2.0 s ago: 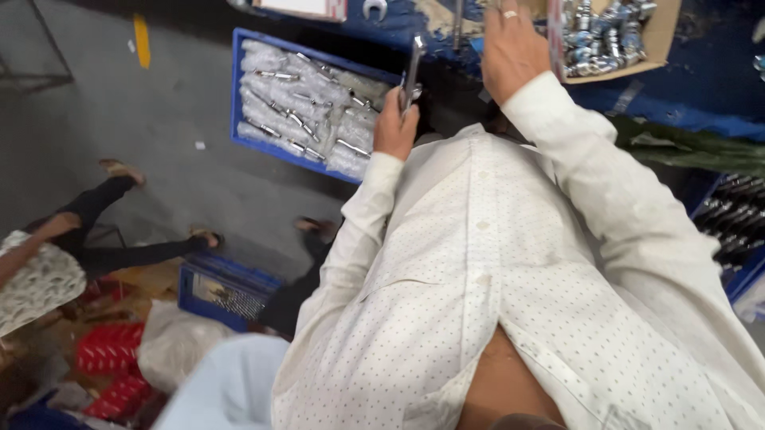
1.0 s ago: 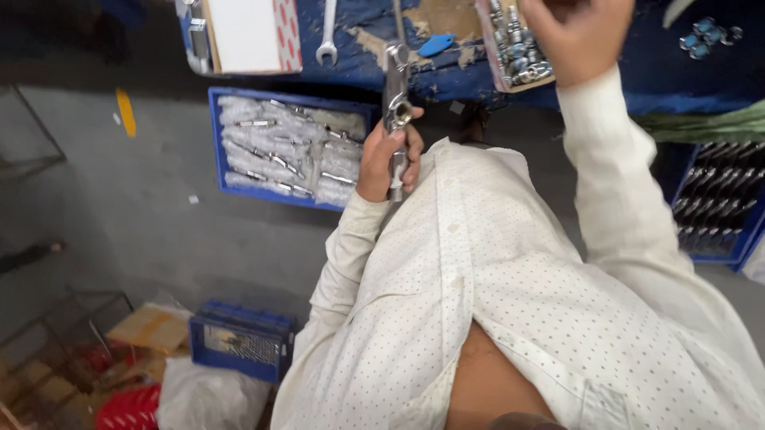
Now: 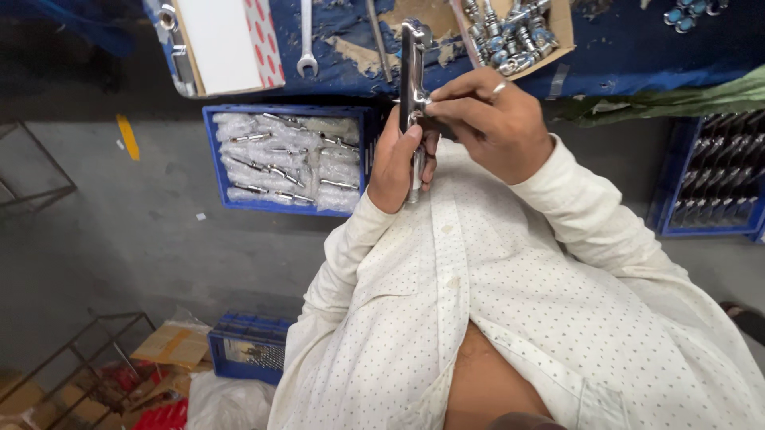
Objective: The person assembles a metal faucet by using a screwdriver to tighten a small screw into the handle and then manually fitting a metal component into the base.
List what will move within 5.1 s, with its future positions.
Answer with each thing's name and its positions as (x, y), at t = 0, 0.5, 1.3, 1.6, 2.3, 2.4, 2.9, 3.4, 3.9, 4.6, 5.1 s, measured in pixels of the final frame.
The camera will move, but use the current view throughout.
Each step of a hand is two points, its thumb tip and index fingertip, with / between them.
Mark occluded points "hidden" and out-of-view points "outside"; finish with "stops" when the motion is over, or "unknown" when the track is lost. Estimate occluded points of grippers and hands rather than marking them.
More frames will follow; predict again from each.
chrome faucet body: (412, 107) (416, 113) (394, 75) (387, 113) (376, 108) (391, 127) (402, 86) (365, 76) (360, 111) (367, 137) (397, 107)
large L-shaped hex key: (379, 42) (379, 42) (379, 42) (379, 42) (379, 42) (379, 42) (379, 42) (379, 42) (379, 42) (407, 8) (411, 110)
left hand: (417, 128)/(429, 113) (427, 127)/(421, 84) (420, 122)/(395, 62) (404, 121)/(400, 81) (390, 117)/(396, 68) (395, 115)/(409, 75) (436, 123)/(434, 56) (396, 106)/(383, 58) (372, 125)/(373, 93) (387, 151)/(375, 113) (419, 134)/(416, 86)
right hand: (443, 113)/(437, 103) (449, 99)/(444, 82) (439, 86)/(445, 93) (425, 92)/(427, 128) (424, 76)/(406, 108) (408, 85)/(409, 121) (459, 63)/(446, 91) (385, 66)/(372, 44) (446, 53)/(455, 54) outside (426, 104)/(447, 84)

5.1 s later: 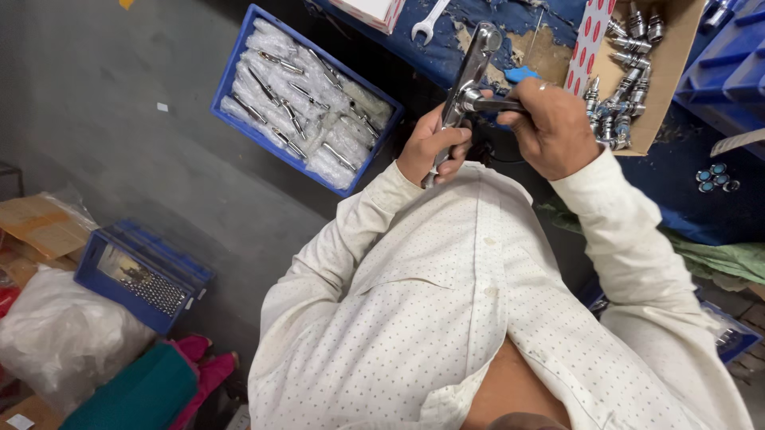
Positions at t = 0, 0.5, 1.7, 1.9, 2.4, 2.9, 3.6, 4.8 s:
chrome faucet body: (460, 102) (500, 39) (623, 9) outside outside outside (494, 75) (471, 51)
large L-shaped hex key: (504, 105) (531, 68) hidden hidden hidden hidden (545, 104) (531, 64)
left hand: (466, 136)/(485, 94) (496, 81)/(476, 24) (651, 33)/outside (620, 3)/outside (599, 10)/outside (528, 30)/outside (483, 132)/(502, 101) (469, 103)/(481, 76)
right hand: (494, 113)/(520, 107) (552, 72)/(533, 77) (591, 31)/(578, 54) (610, 41)/(588, 73) (625, 59)/(591, 109) (629, 46)/(598, 104) (534, 127)/(586, 101) (506, 82)/(537, 74)

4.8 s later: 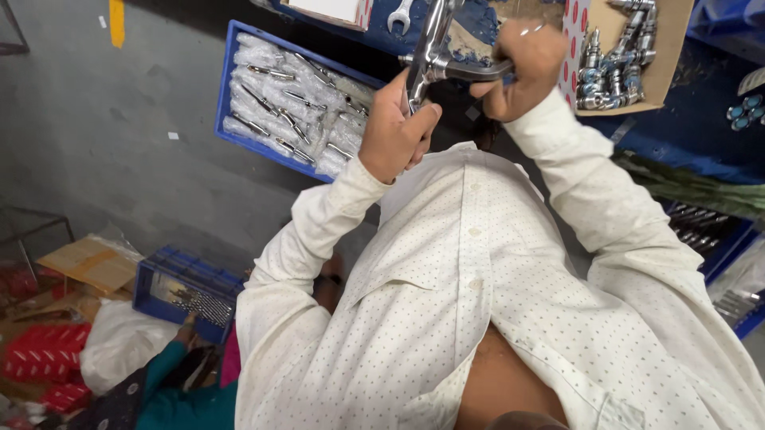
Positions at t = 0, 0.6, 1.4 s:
chrome faucet body: (427, 56) (460, 93) (465, 105)
large L-shaped hex key: (483, 73) (496, 102) (490, 118)
left hand: (436, 111)/(444, 79) (466, 123)/(467, 119) (471, 128)/(465, 101)
right hand: (470, 83)/(505, 63) (495, 101)/(494, 118) (498, 115)/(483, 145)

